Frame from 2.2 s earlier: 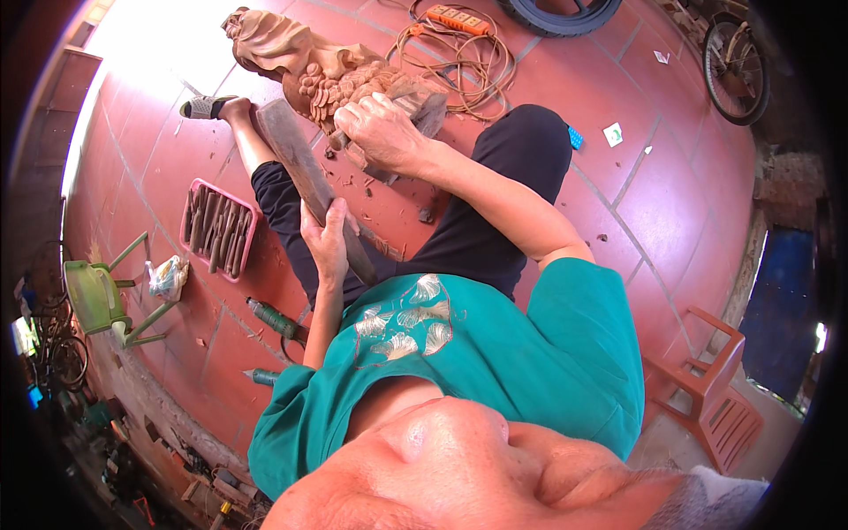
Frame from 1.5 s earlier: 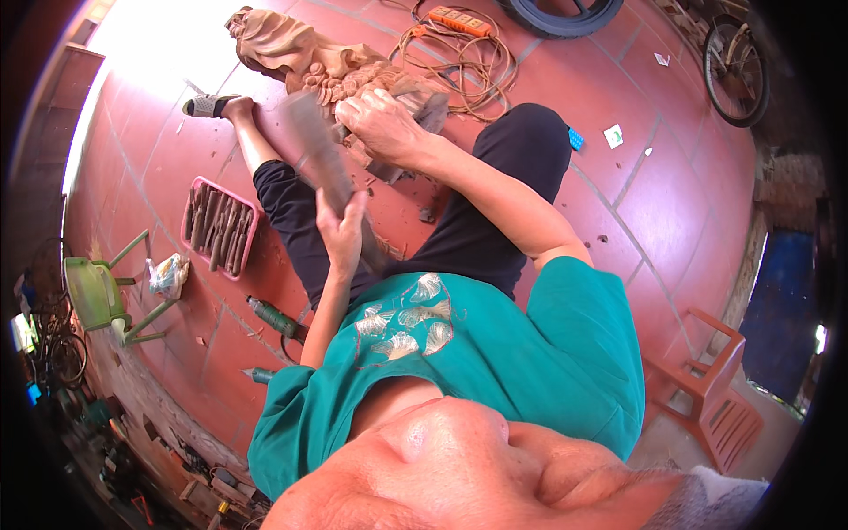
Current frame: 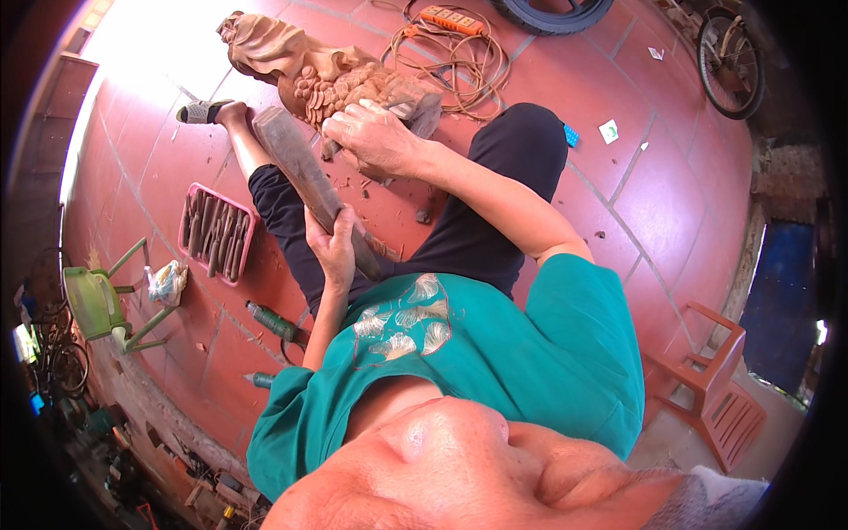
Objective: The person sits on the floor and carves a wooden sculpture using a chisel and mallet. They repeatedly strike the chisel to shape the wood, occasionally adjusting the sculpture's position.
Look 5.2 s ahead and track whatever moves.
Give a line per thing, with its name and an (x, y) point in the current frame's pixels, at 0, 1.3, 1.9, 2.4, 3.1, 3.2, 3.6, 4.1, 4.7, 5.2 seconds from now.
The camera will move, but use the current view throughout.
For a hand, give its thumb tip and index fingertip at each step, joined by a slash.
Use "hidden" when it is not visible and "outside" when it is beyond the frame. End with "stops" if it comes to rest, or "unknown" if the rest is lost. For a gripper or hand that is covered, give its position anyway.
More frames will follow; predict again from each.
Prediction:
long wooden mallet: (313, 188) (309, 193) (329, 185) (311, 188) (338, 180) (330, 182) (306, 192) (283, 210) (289, 204) (305, 193)
left hand: (343, 206)/(330, 188) (347, 206)/(334, 191) (353, 204)/(341, 192) (345, 200)/(334, 188) (350, 198)/(337, 188) (353, 200)/(341, 189) (335, 201)/(326, 190) (315, 213)/(306, 198) (329, 207)/(316, 192) (341, 206)/(328, 192)
right hand: (349, 148)/(334, 136) (347, 150)/(337, 132) (348, 146)/(338, 130) (349, 149)/(337, 132) (355, 140)/(341, 129) (355, 139)/(341, 129) (355, 139)/(345, 128) (352, 140)/(347, 127) (359, 131)/(347, 121) (346, 147)/(338, 131)

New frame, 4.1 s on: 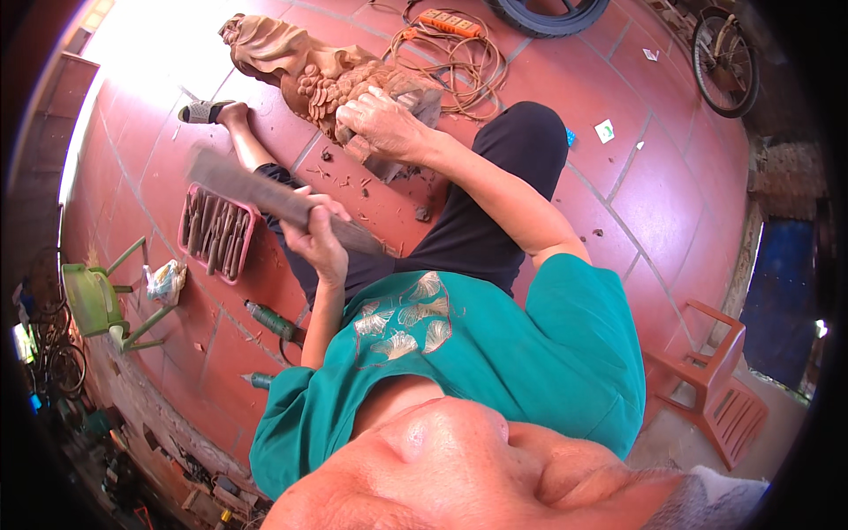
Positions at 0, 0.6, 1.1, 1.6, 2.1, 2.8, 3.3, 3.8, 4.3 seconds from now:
long wooden mallet: (285, 203) (291, 198) (307, 186) (301, 182) (310, 181) (335, 171) (296, 184) (335, 172) (310, 173)
wood-handled chisel: (346, 132) (348, 131) (341, 136) (344, 133) (339, 132) (337, 130) (336, 129) (349, 113) (334, 128)
left hand: (316, 206)/(307, 191) (330, 200)/(317, 186) (342, 199)/(329, 186) (332, 193)/(322, 179) (341, 197)/(329, 181) (354, 184)/(342, 178) (329, 192)/(314, 177) (358, 184)/(345, 177) (339, 188)/(324, 174)
right hand: (353, 135)/(348, 123) (359, 127)/(348, 117) (347, 143)/(339, 127) (355, 132)/(341, 123) (352, 129)/(339, 120) (358, 117)/(342, 112) (354, 123)/(339, 116) (363, 112)/(351, 107) (350, 129)/(335, 116)

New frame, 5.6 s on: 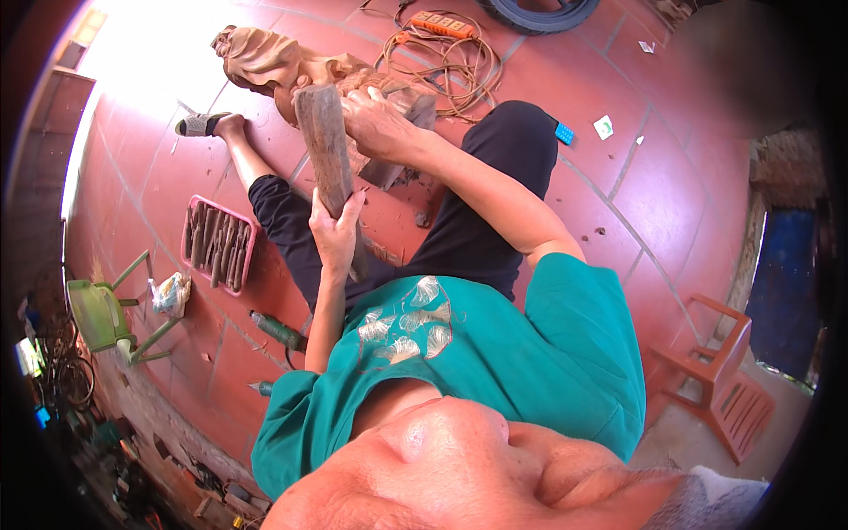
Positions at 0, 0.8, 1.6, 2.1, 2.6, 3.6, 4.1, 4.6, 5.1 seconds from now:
long wooden mallet: (333, 176) (303, 195) (300, 188) (310, 188) (337, 185) (349, 194) (345, 200) (305, 195) (215, 114)
wood-handled chisel: hidden (326, 135) (328, 139) (327, 140) (348, 108) (392, 49) (389, 51) (369, 50) (379, 50)
left hand: (351, 193)/(337, 184) (341, 199)/(326, 185) (340, 203)/(322, 188) (349, 200)/(328, 190) (354, 197)/(344, 190) (372, 214)/(353, 198) (368, 220)/(349, 202) (330, 209)/(312, 189) (254, 91)/(228, 54)
right hand: (352, 127)/(336, 118) (345, 135)/(328, 119) (348, 139)/(335, 128) (346, 140)/(335, 130) (358, 127)/(345, 121) (381, 42)/(377, 20) (370, 48)/(374, 35) (349, 54)/(355, 28) (367, 51)/(366, 35)

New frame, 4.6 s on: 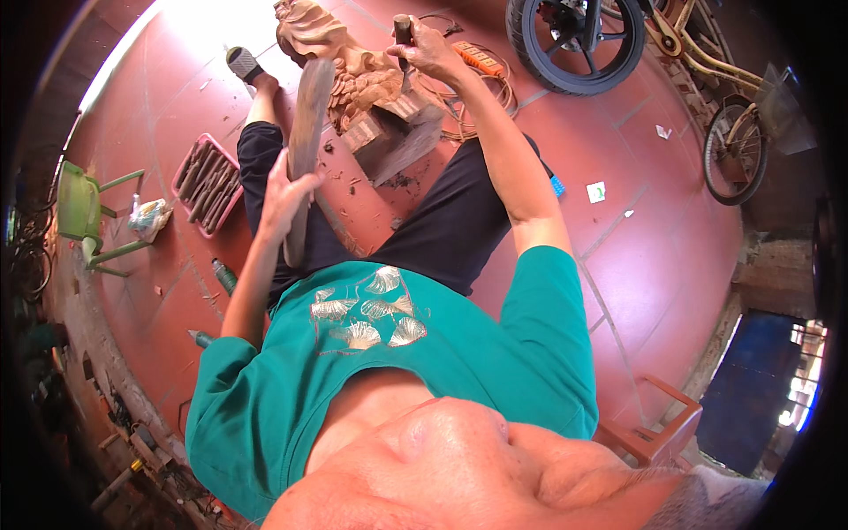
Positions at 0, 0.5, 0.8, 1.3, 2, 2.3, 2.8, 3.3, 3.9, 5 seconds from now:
long wooden mallet: (303, 156) (260, 54) (335, 29) (337, 34) (346, 28) (340, 19) (337, 19) (339, 21) (291, 64) (336, 26)
wood-handled chisel: (404, 54) (412, 56) (451, 48) (441, 47) (426, 51) (423, 56) (419, 58) (433, 55) (424, 59) (406, 55)
left hand: (320, 175)/(311, 154) (299, 47)/(291, 11) (337, 54)/(331, 8) (342, 54)/(340, 16) (359, 47)/outside (368, 35)/outside (369, 32)/outside (367, 33)/outside (374, 18)/outside (352, 43)/outside
right hand: (386, 51)/(400, 32) (402, 53)/(406, 40) (439, 40)/(443, 31) (437, 41)/(439, 33) (424, 47)/(429, 41) (415, 57)/(416, 46) (410, 56)/(413, 46) (423, 52)/(426, 45) (414, 57)/(418, 49) (392, 66)/(401, 50)

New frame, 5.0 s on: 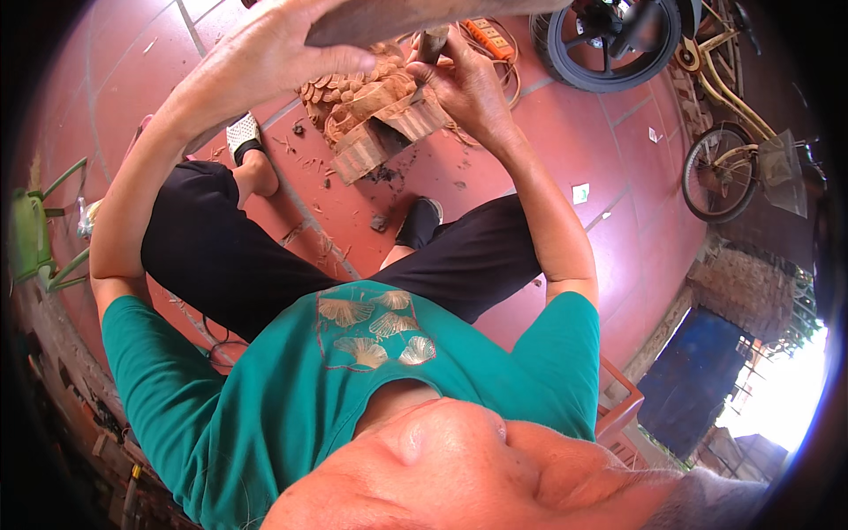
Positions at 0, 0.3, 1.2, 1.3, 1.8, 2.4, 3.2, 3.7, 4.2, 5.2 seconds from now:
long wooden mallet: (344, 24) (345, 35) (291, 20) (274, 22) (306, 27) (274, 38) (310, 41) (298, 41) (286, 37) (287, 35)
wood-handled chisel: (429, 56) (430, 58) (415, 59) (413, 59) (409, 65) (389, 69) (429, 61) (428, 62) (416, 64) (414, 73)
left hand: (373, 64)/outside (358, 66)/outside (336, 52)/outside (338, 43)/outside (349, 70)/outside (318, 68)/outside (346, 85)/outside (342, 81)/outside (321, 69)/outside (334, 70)/outside
right hand: (406, 68)/(422, 47) (407, 70)/(425, 53) (397, 74)/(411, 53) (393, 74)/(407, 53) (389, 83)/(402, 59) (374, 91)/(385, 65) (407, 74)/(417, 54) (405, 81)/(415, 54) (395, 82)/(405, 58) (392, 93)/(405, 73)

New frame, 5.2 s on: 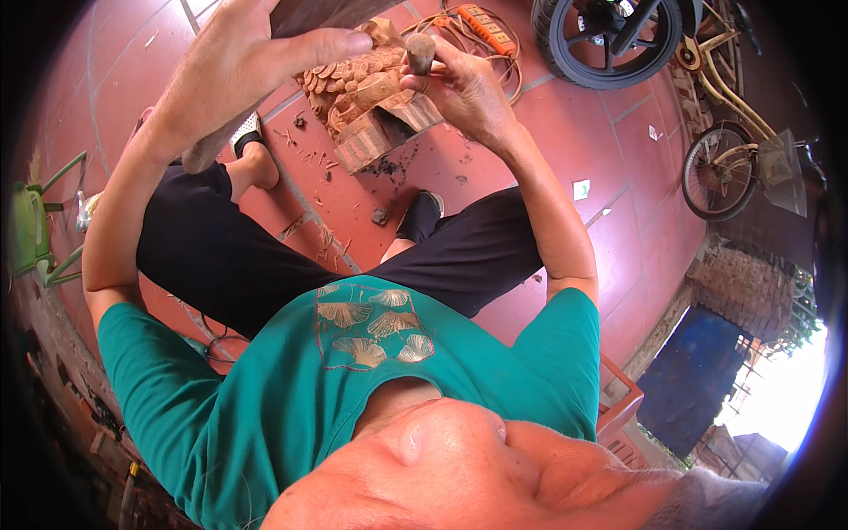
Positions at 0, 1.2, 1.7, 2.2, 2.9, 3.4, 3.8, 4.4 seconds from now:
long wooden mallet: (298, 17) (311, 29) (279, 28) (343, 19) (352, 17) (315, 10) stops
wood-handled chisel: (419, 62) (435, 55) (407, 71) (411, 67) (438, 61) (456, 49) (448, 51) (414, 62)
left hand: (343, 52)/outside (339, 64)/outside (326, 59)/outside (343, 76)/outside (365, 68)/outside (347, 38)/(333, 7) (344, 44)/(331, 1) (343, 46)/outside
right hand: (397, 81)/(410, 62) (410, 68)/(423, 46) (392, 89)/(396, 64) (394, 90)/(401, 60) (416, 79)/(417, 56) (436, 58)/(441, 39) (428, 58)/(432, 37) (395, 84)/(400, 50)

